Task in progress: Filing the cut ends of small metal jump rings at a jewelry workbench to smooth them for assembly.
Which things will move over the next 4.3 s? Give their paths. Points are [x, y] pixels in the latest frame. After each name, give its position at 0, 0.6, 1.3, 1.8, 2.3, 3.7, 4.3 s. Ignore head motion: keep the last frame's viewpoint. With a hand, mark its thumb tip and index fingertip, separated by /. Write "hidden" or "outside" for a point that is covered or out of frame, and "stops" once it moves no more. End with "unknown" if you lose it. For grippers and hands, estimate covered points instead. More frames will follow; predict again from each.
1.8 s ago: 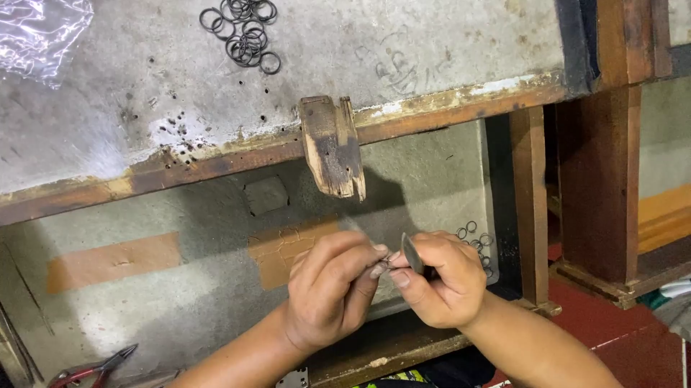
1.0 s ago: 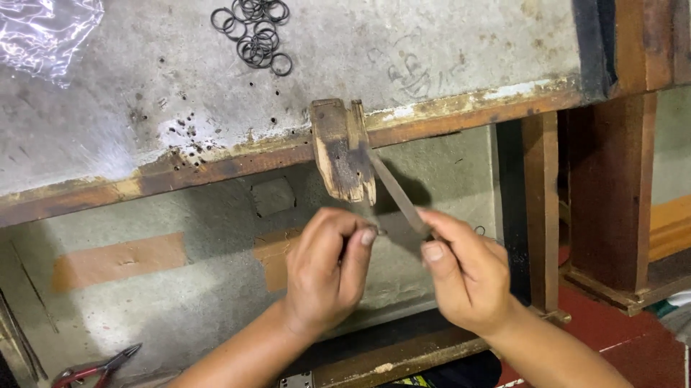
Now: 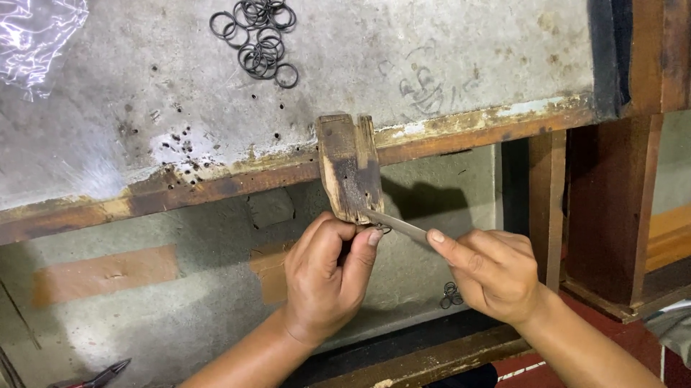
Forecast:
metal hand file: [402, 226] [386, 221] [350, 212] [368, 216] [402, 215] [439, 268] [444, 269]
small dark metal jump ring: [383, 227] [382, 228] [382, 229] [384, 228] [392, 251] [420, 303] [422, 302]
left hand: [373, 235]/[356, 247] [374, 234]/[357, 250] [373, 234]/[355, 252] [374, 235]/[356, 253] [385, 256]/[380, 248] [420, 320]/[415, 297] [424, 315]/[421, 308]
right hand: [454, 242]/[437, 232] [437, 237]/[420, 224] [415, 226]/[394, 213] [423, 230]/[408, 217] [417, 264]/[414, 235] [429, 293]/[424, 286] [431, 303]/[429, 295]

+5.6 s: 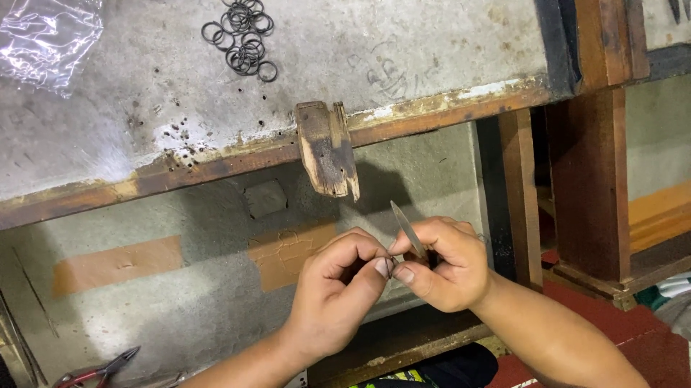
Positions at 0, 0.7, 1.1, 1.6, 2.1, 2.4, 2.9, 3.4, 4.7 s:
metal hand file: [410, 233] [421, 232] [416, 265] [425, 268] [424, 269] [423, 267] [415, 251] [413, 252] [477, 149]
small dark metal jump ring: [391, 260] [389, 265] [388, 278] [392, 278] [389, 279] [393, 278] [391, 271] [386, 268] hidden
left hand: [383, 263]/[381, 273] [383, 269]/[384, 254] [381, 287]/[379, 262] [375, 283]/[381, 261] [380, 287]/[382, 265] [389, 291]/[386, 269] [378, 281]/[381, 269] [380, 280]/[375, 264] [297, 176]/[290, 168]
right hand: [400, 268]/[395, 247] [396, 268]/[404, 248] [390, 299]/[402, 273] [395, 284]/[404, 275] [399, 286]/[405, 275] [401, 282]/[403, 274] [399, 272]/[400, 266] [398, 269]/[399, 266] [444, 203]/[435, 198]

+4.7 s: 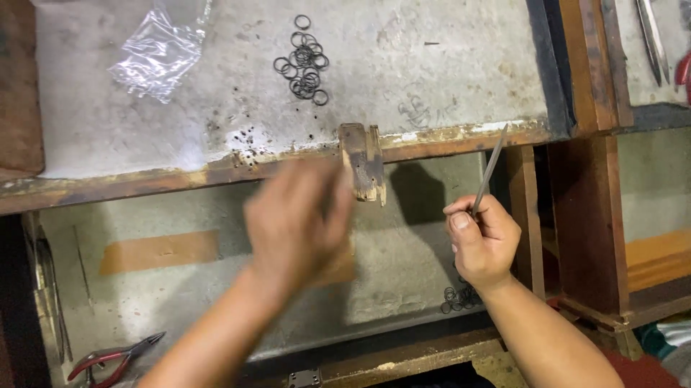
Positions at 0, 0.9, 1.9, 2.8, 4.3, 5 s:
metal hand file: [489, 172] [469, 177] [451, 165] [435, 214] [389, 298] [386, 323]
small dark metal jump ring: [320, 97] [334, 249] [280, 230] [319, 251] [387, 323] [384, 322]
left hand: [347, 175]/[340, 169] [335, 256]/[335, 247] [279, 237]/[283, 232] [322, 266]/[319, 241] [377, 321]/[383, 316] [366, 326]/[371, 322]
right hand: [459, 216]/[451, 214] [448, 218]/[438, 216] [445, 197]/[439, 193] [421, 232]/[415, 220] [397, 348]/[401, 318] [392, 329]/[401, 320]

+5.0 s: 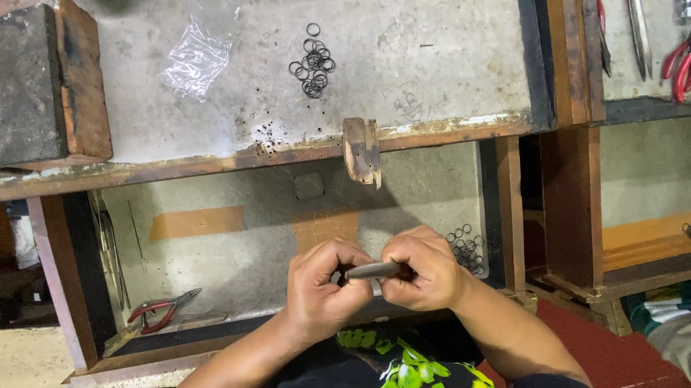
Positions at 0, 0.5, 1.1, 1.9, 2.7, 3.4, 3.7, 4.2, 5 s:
metal hand file: [376, 271] [375, 288] [386, 266] [400, 198] [394, 199] [397, 204] [398, 208] [396, 204] [387, 176]
small dark metal jump ring: [374, 270] [373, 270] [371, 241] [369, 212] [374, 185] stops
left hand: [362, 273]/[366, 270] [364, 269]/[362, 272] [363, 268]/[366, 264] [367, 214]/[375, 213] [376, 188]/[381, 193] [374, 190]/[377, 205] [373, 190]/[375, 210] [372, 192]/[376, 211] [371, 192]/[380, 207]
right hand: [379, 274]/[388, 270] [378, 283]/[385, 276] [385, 282]/[389, 270] [408, 234]/[402, 210] [413, 239]/[407, 212] [418, 246]/[416, 222] [422, 250]/[420, 226] [429, 245]/[421, 223] [416, 216]/[403, 196]

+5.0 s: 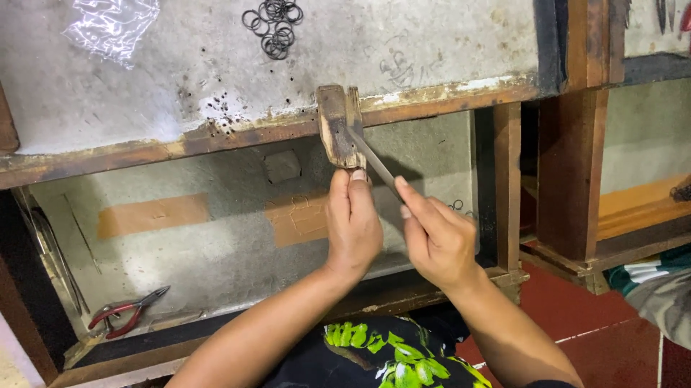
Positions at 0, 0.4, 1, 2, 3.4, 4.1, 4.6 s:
metal hand file: [374, 161] [372, 174] [388, 195] [349, 151] [379, 183] [386, 187] [397, 187]
right hand: [408, 205]/[393, 184] [402, 209]/[387, 187] [416, 233]/[405, 215] [391, 194]/[377, 176] [412, 218]/[399, 199] [414, 225]/[406, 206] [423, 226]/[416, 205]

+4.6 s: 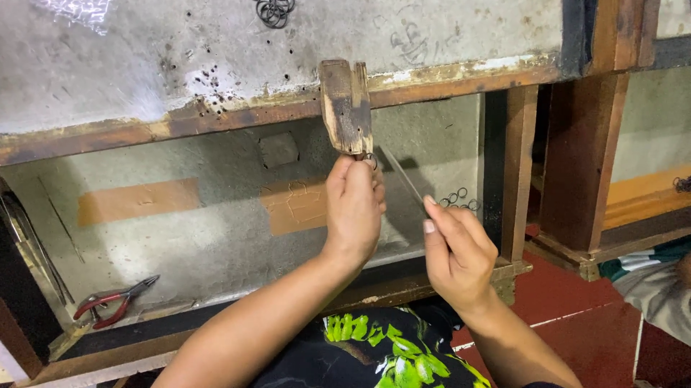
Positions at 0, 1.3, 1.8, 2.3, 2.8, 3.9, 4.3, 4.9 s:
metal hand file: [404, 178] [376, 142] [375, 139] [362, 135] [364, 143] [368, 127] [361, 142] [358, 137]
right hand: [431, 220]/[424, 198] [414, 195]/[404, 173] [412, 188]/[402, 165] [404, 182]/[394, 160] [404, 189]/[393, 169] [404, 176]/[393, 150] [405, 196]/[394, 171] [399, 189]/[388, 165]

